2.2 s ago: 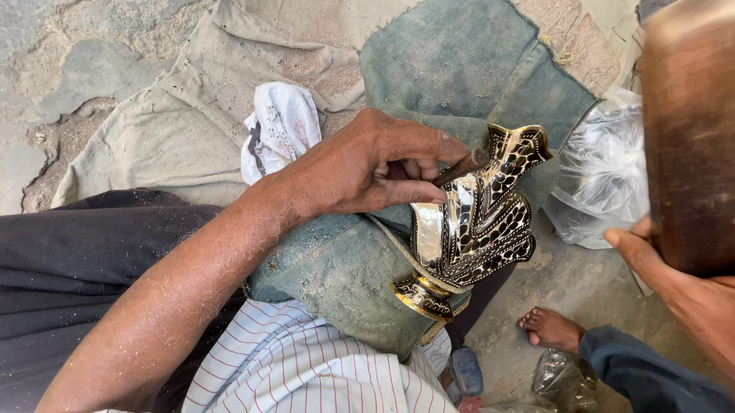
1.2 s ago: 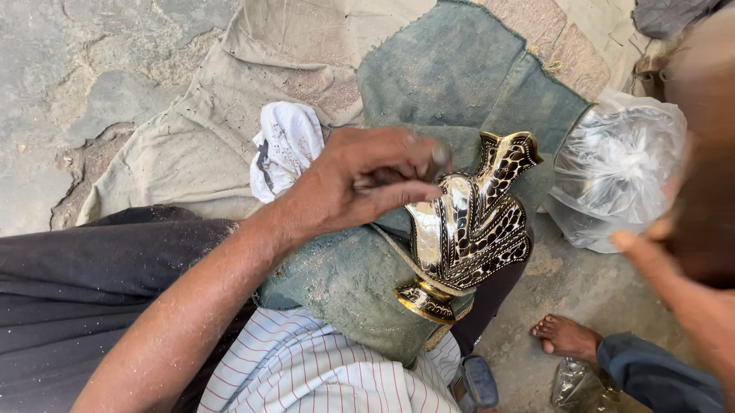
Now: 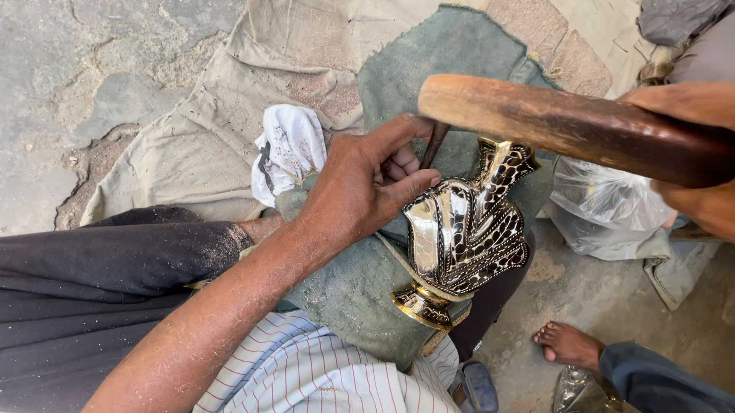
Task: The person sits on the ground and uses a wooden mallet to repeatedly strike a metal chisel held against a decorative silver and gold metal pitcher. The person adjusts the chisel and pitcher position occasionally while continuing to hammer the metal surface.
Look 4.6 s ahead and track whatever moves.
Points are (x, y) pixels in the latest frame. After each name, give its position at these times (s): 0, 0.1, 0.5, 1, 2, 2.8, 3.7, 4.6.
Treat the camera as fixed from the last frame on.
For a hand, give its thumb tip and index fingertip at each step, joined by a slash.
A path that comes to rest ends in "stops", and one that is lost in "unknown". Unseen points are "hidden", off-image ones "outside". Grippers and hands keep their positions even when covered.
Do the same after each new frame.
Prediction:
wooden mallet: (574, 126) (611, 73) (575, 105) (567, 118) (582, 91) (569, 117) (577, 111) (577, 123)
right hand: (623, 164)/(630, 131) (624, 167)/(633, 151) (623, 175)/(639, 160) (613, 176)/(606, 112) (632, 176)/(637, 144) (627, 178)/(634, 155) (635, 195)/(643, 179) (660, 190)/(661, 192)

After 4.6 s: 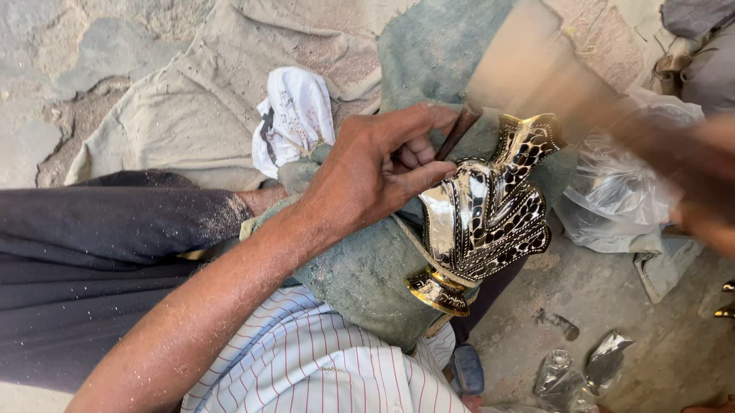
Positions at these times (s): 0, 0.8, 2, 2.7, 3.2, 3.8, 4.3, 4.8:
wooden mallet: (597, 115) (725, 78) (603, 216) outside (663, 98) (641, 124) (714, 115) outside
metal chisel: (456, 133) (452, 136) (465, 180) (458, 165) (460, 163) (460, 158) (465, 159) (464, 168)
left hand: (457, 171)/(469, 109) (450, 178)/(456, 120) (453, 210)/(476, 162) (454, 201)/(464, 152) (454, 198)/(457, 148) (453, 198)/(457, 144) (454, 199)/(460, 146) (459, 204)/(467, 149)
right hand: (676, 191)/(676, 193) (671, 182)/(673, 179) (614, 293)/(639, 272) (659, 286)/(671, 261) (704, 205)/(700, 193) (690, 218)/(684, 191) (718, 252)/(681, 199) (700, 243)/(683, 203)

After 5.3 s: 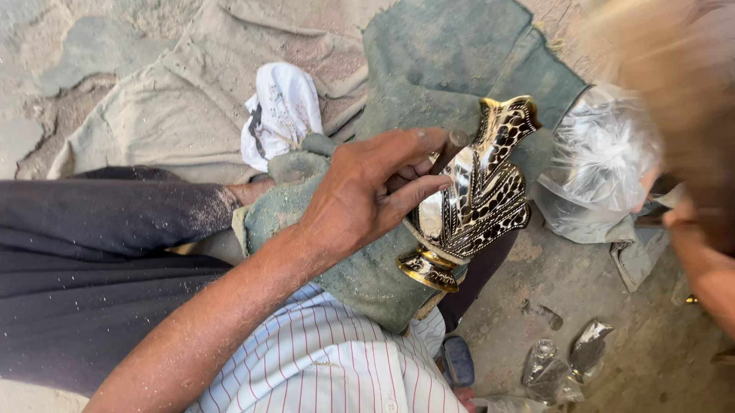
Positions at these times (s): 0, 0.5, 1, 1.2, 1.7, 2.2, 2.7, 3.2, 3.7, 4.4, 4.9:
wooden mallet: (678, 103) (600, 144) (597, 126) (594, 138) (689, 93) (728, 106) (603, 188) (616, 143) (650, 115) (632, 131) (599, 161)
metal chisel: (447, 154) (441, 147) (437, 153) (440, 153) (442, 155) (464, 158) (459, 162) (436, 151) (445, 154) (446, 157) (450, 159)
left hand: (444, 186)/(445, 137) (440, 182)/(437, 128) (442, 182)/(443, 128) (442, 185)/(441, 131) (444, 187)/(447, 141) (452, 192)/(466, 144) (455, 188)/(469, 140) (442, 185)/(441, 143) (446, 191)/(448, 136) (444, 188)/(453, 143) (446, 191)/(453, 143)
right hand: (669, 226)/(655, 199) (678, 198)/(664, 186) (666, 202)/(654, 181) (669, 199)/(657, 180) (675, 212)/(659, 193) (677, 223)/(661, 204) (675, 236)/(657, 218) (665, 230)/(658, 216) (661, 204)/(665, 178) (664, 225)/(663, 207) (656, 218)/(657, 187)

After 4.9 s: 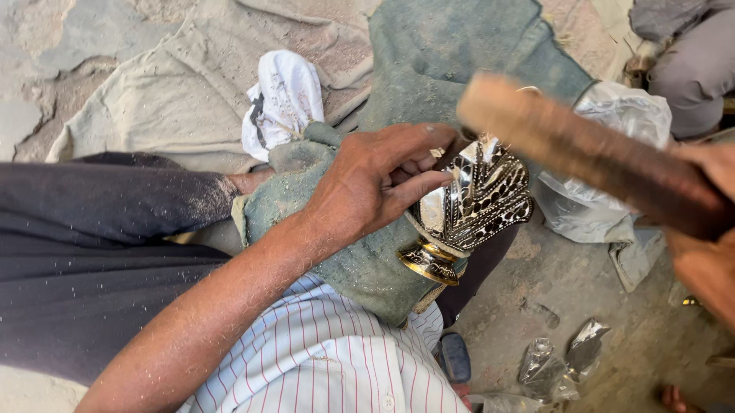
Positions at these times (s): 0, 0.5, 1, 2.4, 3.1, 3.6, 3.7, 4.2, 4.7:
wooden mallet: (597, 157) (702, 120) (638, 173) (684, 146) (696, 164) (628, 191) (729, 256) (619, 223) (638, 188)
metal chisel: (452, 150) (449, 145) (456, 162) (460, 170) (463, 173) (455, 176) (461, 175) (463, 179) (459, 169)
left hand: (447, 183)/(456, 135) (446, 185)/(452, 130) (449, 193)/(459, 151) (447, 200)/(467, 154) (448, 197)/(473, 158) (445, 202)/(468, 158) (445, 203)/(470, 160) (449, 202)/(475, 163) (449, 203)/(461, 158)
right hand: (653, 215)/(654, 183) (629, 204)/(633, 182) (624, 255)/(643, 242) (635, 255)/(639, 195) (645, 275)/(648, 241) (669, 266)/(658, 245) (655, 265)/(639, 261) (642, 290)/(652, 233) (652, 281)/(654, 264)

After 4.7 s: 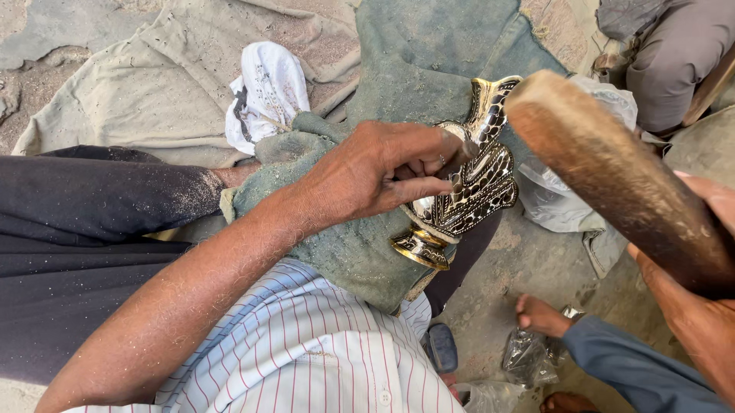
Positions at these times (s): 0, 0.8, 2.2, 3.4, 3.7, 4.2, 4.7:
wooden mallet: (620, 184) (687, 147) (672, 150) (535, 128) (507, 91) (508, 75) (567, 52)
metal chisel: (456, 162) (458, 164) (429, 144) (400, 152) (396, 144) stops
left hand: (445, 196)/(458, 150) (455, 194)/(474, 143) (436, 177)/(427, 150) (422, 168)/(401, 149) (420, 169)/(397, 131) (422, 170)/(401, 137) (421, 170)/(399, 138)
right hand: (631, 272)/(633, 256) (548, 277)/(552, 273) (644, 253)/(657, 258) (609, 127)/(596, 84) (606, 123)/(593, 75) (586, 137)/(576, 79) (591, 131)/(574, 75)

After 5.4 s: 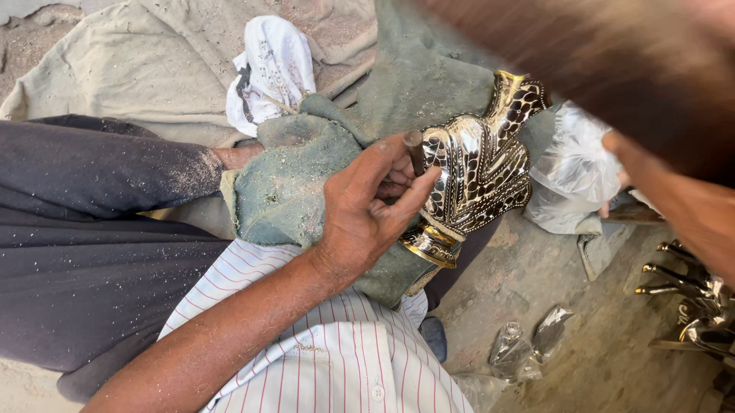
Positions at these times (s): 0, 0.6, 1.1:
wooden mallet: (609, 63) (543, 137) (613, 70)

